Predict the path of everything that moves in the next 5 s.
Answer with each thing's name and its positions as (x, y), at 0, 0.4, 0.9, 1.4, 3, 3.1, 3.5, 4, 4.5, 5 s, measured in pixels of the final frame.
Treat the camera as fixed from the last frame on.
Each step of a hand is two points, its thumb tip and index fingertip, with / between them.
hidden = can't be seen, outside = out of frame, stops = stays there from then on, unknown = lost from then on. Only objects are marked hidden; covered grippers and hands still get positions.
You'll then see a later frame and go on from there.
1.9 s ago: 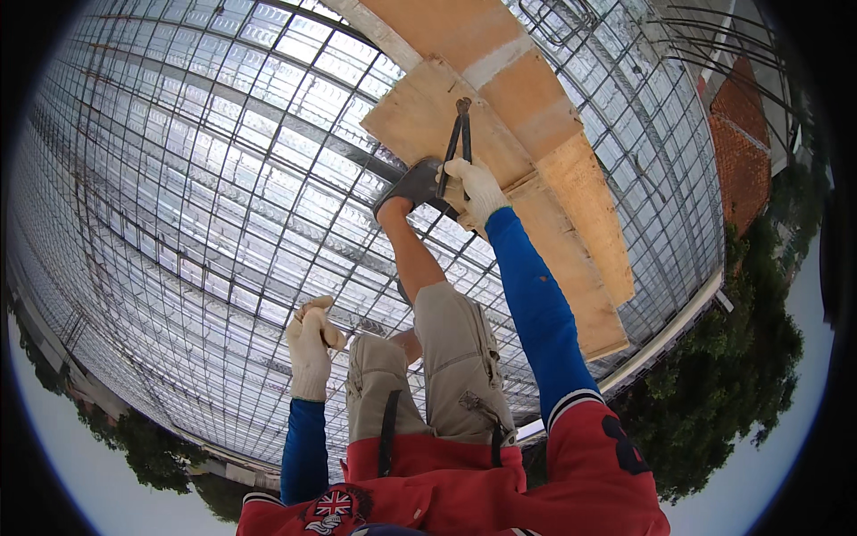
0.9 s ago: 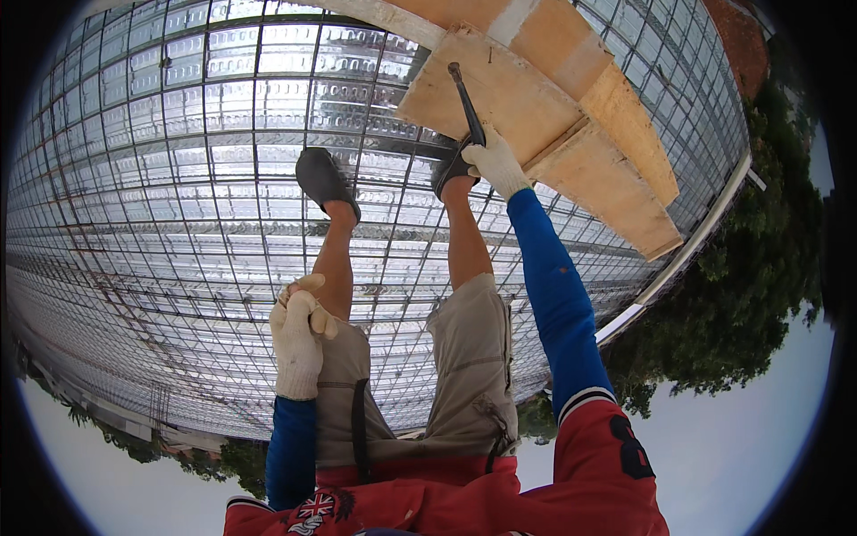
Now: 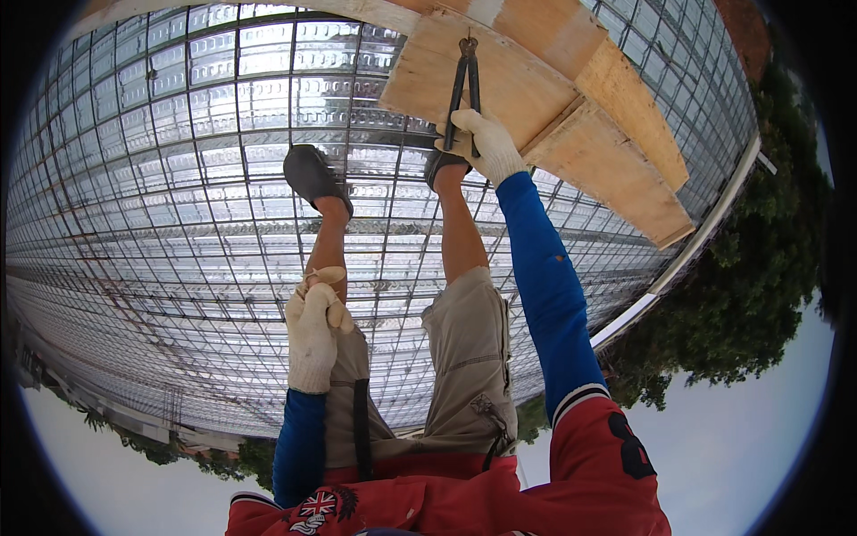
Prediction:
black long-handled pincers: (465, 91) (466, 108) (473, 130) (481, 133) (476, 115) (477, 110) (457, 195) (467, 174) (513, 146) (595, 90)
bunch of small rusty nails: hidden hidden hidden hidden hidden hidden hidden hidden (507, 42) (420, 92)
left hand: (320, 284)/(337, 275) (335, 273)/(351, 264) (349, 248)/(364, 235) (312, 200)/(320, 208) (400, 69)/(396, 75) (411, 64)/(405, 74) (437, 55)/(424, 66) (489, 87)/(482, 96) (519, 54)/(514, 53) (435, 102)/(432, 114)
right hand: (456, 115)/(453, 114) (459, 129)/(471, 144) (446, 181)/(446, 177) (445, 158)/(454, 172) (457, 166)/(455, 164) (467, 163)/(467, 162) (451, 226)/(461, 220) (473, 231)/(467, 202) (522, 208)/(526, 156) (590, 122)/(594, 115)

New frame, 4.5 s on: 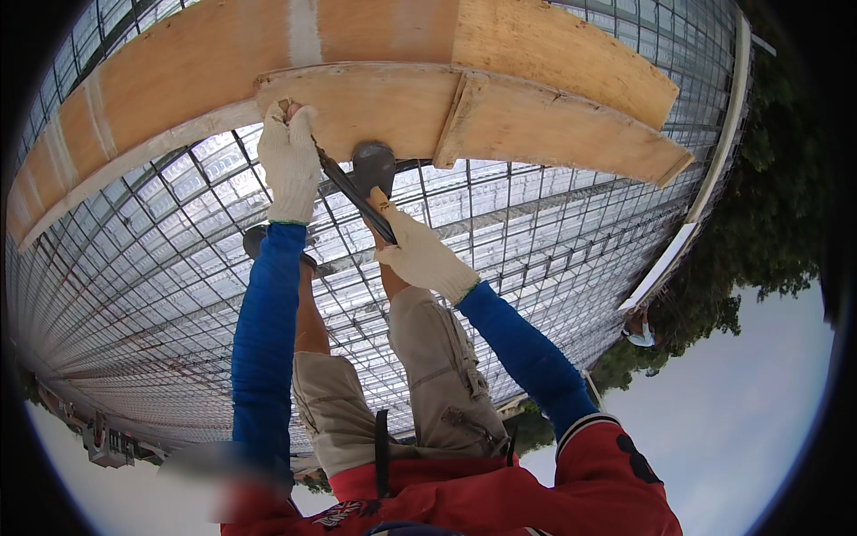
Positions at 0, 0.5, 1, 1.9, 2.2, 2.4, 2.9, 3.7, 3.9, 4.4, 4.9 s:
black long-handled pincers: (355, 194) (460, 58) (467, 117) (473, 205) (480, 191) (486, 181) (491, 174) (487, 140) (489, 148) (476, 169) (538, 178)
bunch of small rusty nails: (287, 111) (225, 232) (329, 296) (388, 258) (404, 269) (389, 269) (383, 278) (375, 282) (377, 274) hidden hidden
left hand: (303, 113)/(304, 112) (244, 225)/(242, 240) (337, 296)/(341, 308) (401, 269)/(407, 265) (414, 277)/(420, 272) (400, 276)/(407, 271) (394, 282)/(402, 277) (385, 283)/(393, 283) (385, 276)/(393, 275) (455, 284)/(460, 271) (510, 327)/(515, 327)
right hand: (385, 252)/(378, 193) (468, 98)/(477, 83) (482, 74)/(491, 58) (477, 226)/(480, 226) (495, 215)/(497, 202) (504, 204)/(504, 192) (512, 191)/(507, 177) (506, 135)/(511, 124) (510, 155)/(516, 145) (498, 189)/(500, 173) (557, 208)/(553, 198)

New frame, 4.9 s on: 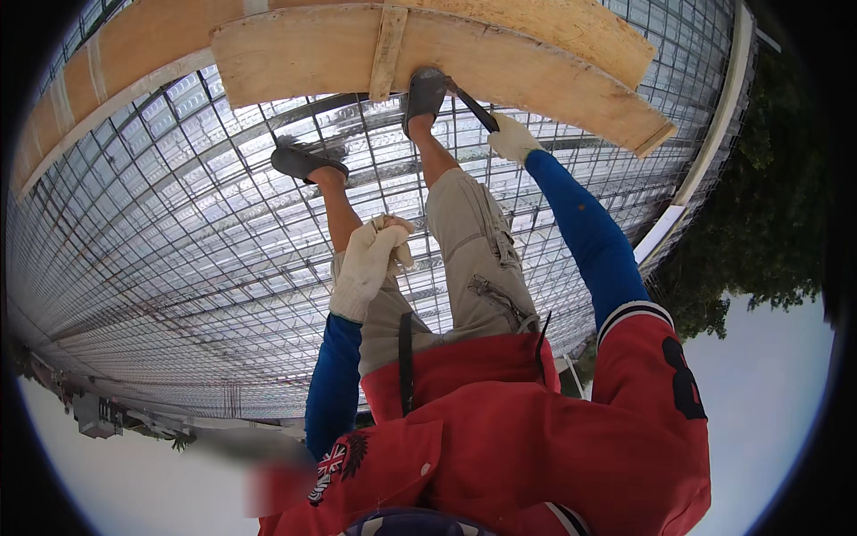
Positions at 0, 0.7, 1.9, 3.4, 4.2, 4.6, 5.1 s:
black long-handled pincers: (474, 109) (526, 261) (524, 248) (605, 180) outside outside outside
left hand: (400, 231)/(411, 235) (456, 247)/(448, 243) (476, 221)/(470, 218) (637, 125)/(620, 124) outside outside outside
right hand: (493, 138)/(492, 130) (511, 291)/(515, 284) (509, 281)/(509, 269) (586, 247)/(598, 202) (572, 10)/(576, 4) outside outside

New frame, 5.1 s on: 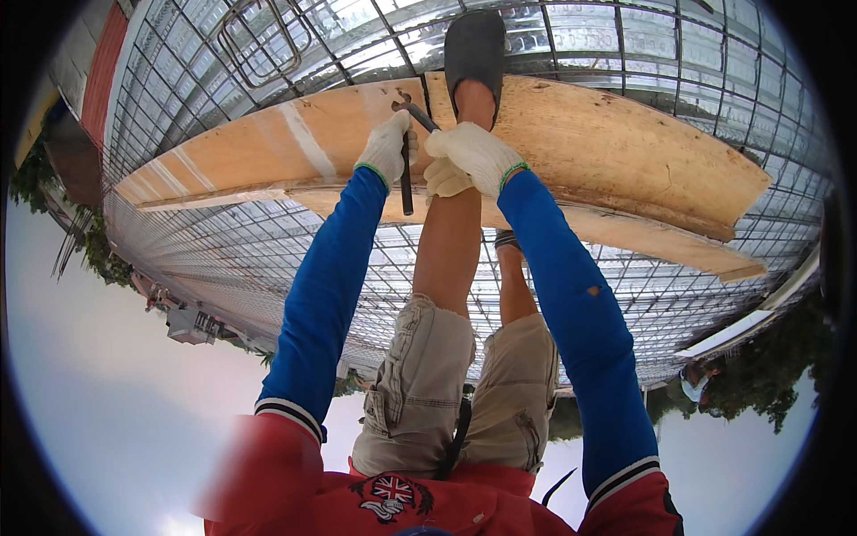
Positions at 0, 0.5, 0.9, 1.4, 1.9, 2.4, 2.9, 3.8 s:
black long-handled pincers: (416, 145) (422, 140) (417, 130) (420, 130) (366, 194) (386, 163) (389, 152) (403, 142)
left hand: (406, 113)/(409, 124) (413, 108)/(418, 117) (404, 99)/(414, 108) (392, 98)/(405, 108) (361, 95)/(359, 100) (358, 96)/(374, 100) (357, 97)/(364, 102) (383, 101)/(390, 108)
right hand: (431, 144)/(441, 160) (434, 139)/(443, 157) (414, 138)/(417, 156) (418, 141)/(422, 157) (366, 242)/(365, 252) (371, 191)/(390, 210) (381, 167)/(385, 187) (394, 157)/(408, 172)

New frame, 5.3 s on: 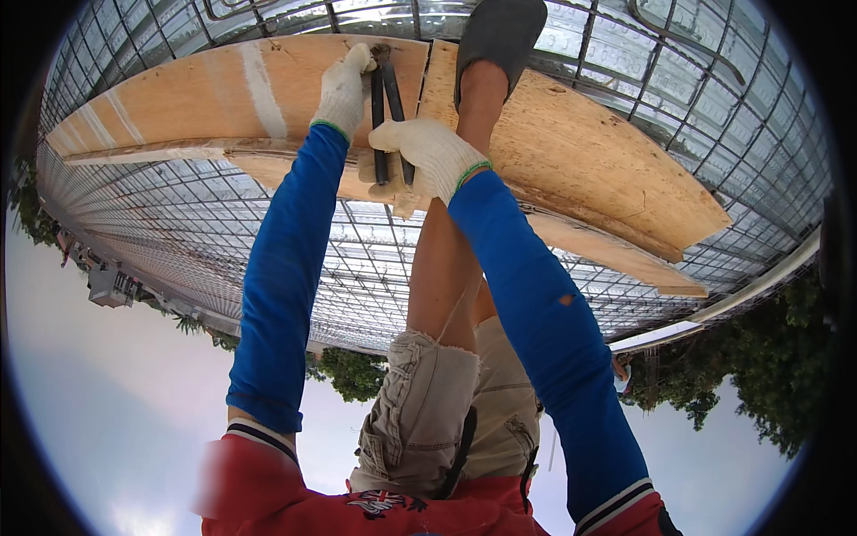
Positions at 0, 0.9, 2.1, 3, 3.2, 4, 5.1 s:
black long-handled pincers: (388, 111) (384, 109) (391, 139) (626, 171) (614, 161) (600, 163) (600, 163)
hooked steel crowbar: (687, 44) (687, 44) (687, 44) (687, 44) (687, 44) (713, 52) (541, 350)
bunch of small rusty nails: hidden hidden hidden (607, 274) (595, 271) (603, 249) (283, 502)
left hand: (367, 50)/(369, 61) (372, 43)/(366, 49) (361, 48)/(362, 52) (606, 298)/(602, 271) (608, 295)/(601, 282) (611, 268)/(601, 276) (292, 501)/(289, 479)
right hand: (375, 134)/(381, 157) (386, 106)/(372, 119) (389, 174)/(388, 182) (609, 225)/(589, 205) (592, 196)/(583, 178) (693, 50)/(695, 40) (519, 335)/(524, 322)

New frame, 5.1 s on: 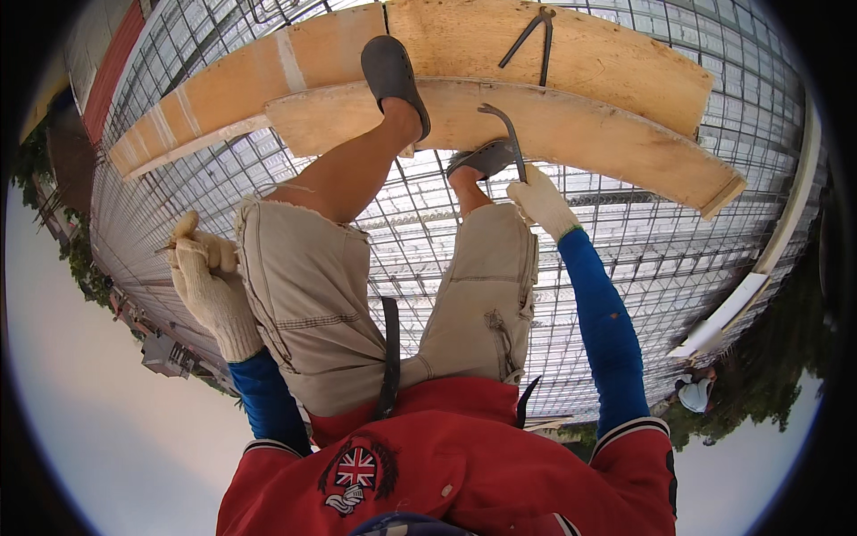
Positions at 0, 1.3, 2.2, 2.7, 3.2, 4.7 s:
hooked steel crowbar: (516, 145) (368, 185) (359, 163) (359, 147) (319, 204) (200, 219)
bunch of small rusty nails: (171, 247) (320, 259) hidden hidden hidden hidden
left hand: (180, 241)/(196, 217) (326, 262)/(330, 262) (416, 161)/(422, 162) (420, 151)/(431, 151) (387, 151)/(394, 157) (223, 276)/(226, 280)
right hand: (514, 190)/(520, 187) (427, 219)/(434, 187) (423, 199)/(431, 175) (441, 154)/(449, 145) (412, 206)/(422, 205) (272, 196)/(271, 199)

